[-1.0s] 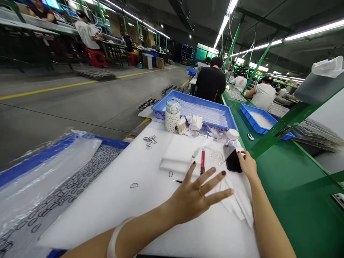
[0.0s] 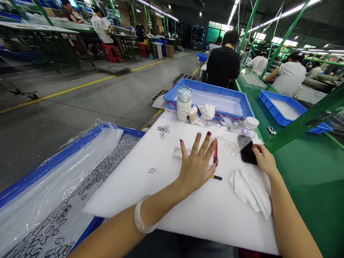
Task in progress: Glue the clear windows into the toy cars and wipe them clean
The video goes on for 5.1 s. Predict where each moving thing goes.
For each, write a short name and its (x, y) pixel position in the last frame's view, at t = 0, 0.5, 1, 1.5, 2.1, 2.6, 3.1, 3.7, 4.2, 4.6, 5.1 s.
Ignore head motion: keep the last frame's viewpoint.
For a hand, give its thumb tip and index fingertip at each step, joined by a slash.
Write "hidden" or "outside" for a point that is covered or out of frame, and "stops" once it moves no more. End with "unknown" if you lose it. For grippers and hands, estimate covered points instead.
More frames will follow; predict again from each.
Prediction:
left hand: (215, 163)/(216, 138) (216, 164)/(218, 140) (216, 160)/(221, 142) (233, 185)/(225, 152) (214, 175)/(217, 183) (209, 173)/(208, 174) (211, 178)/(212, 181) (208, 179)/(210, 181) (214, 178)/(220, 182) (219, 172)/(220, 173) (217, 173)/(218, 174)
right hand: (253, 147)/(252, 146) (253, 146)/(252, 146) (253, 146)/(252, 146) (253, 146)/(252, 146) (256, 148)/(252, 144) (256, 150)/(252, 144) (243, 151)/(246, 144) (249, 147)/(242, 139) (264, 151)/(259, 145) (255, 152)/(255, 143) (259, 151)/(251, 149)

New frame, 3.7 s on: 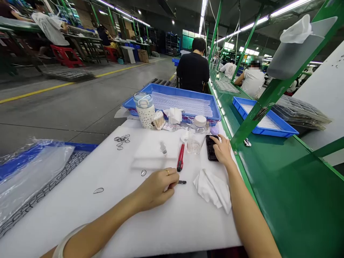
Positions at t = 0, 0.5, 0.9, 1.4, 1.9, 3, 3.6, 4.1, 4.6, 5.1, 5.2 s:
left hand: (168, 185)/(168, 188) (171, 184)/(177, 186) (173, 177)/(176, 177) (171, 178)/(174, 179) (172, 177)/(175, 178) (173, 178)/(176, 181) (176, 173)/(176, 176) (173, 173)/(174, 179) (176, 175)/(177, 178) stops
right hand: (215, 145)/(210, 138) (229, 147)/(225, 142) (221, 150)/(222, 141) (223, 148)/(218, 147) (225, 148)/(219, 144) (218, 141)/(214, 134) (220, 144)/(216, 137) (220, 148)/(219, 137) (217, 144)/(219, 137) stops

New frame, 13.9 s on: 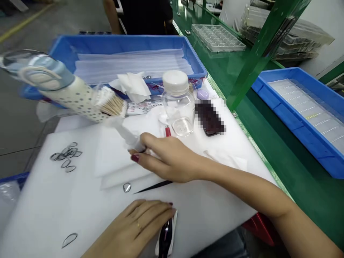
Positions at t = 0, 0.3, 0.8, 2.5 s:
black and white toy car: (167, 234) (174, 238) (174, 230) (176, 228)
clear glue syringe: (129, 138) (210, 216) outside hidden
left hand: (155, 240)/(174, 213) (169, 247)/(178, 217) (177, 242)/(175, 219) (182, 242)/(176, 218)
right hand: (129, 160)/(135, 159) (187, 242)/(190, 231) outside unknown

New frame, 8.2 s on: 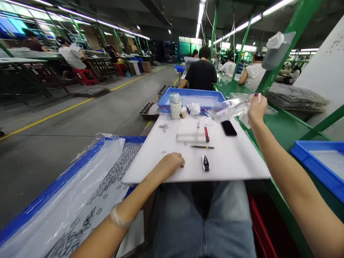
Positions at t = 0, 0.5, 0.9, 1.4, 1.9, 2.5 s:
white wiping cloth: hidden (228, 111) (211, 147) (201, 151) (201, 150) (235, 154)
left hand: (178, 163)/(182, 167) (198, 156)/(197, 155) (194, 150)/(197, 153) (196, 151)/(197, 154) (196, 152)/(196, 154) (200, 160)/(199, 156)

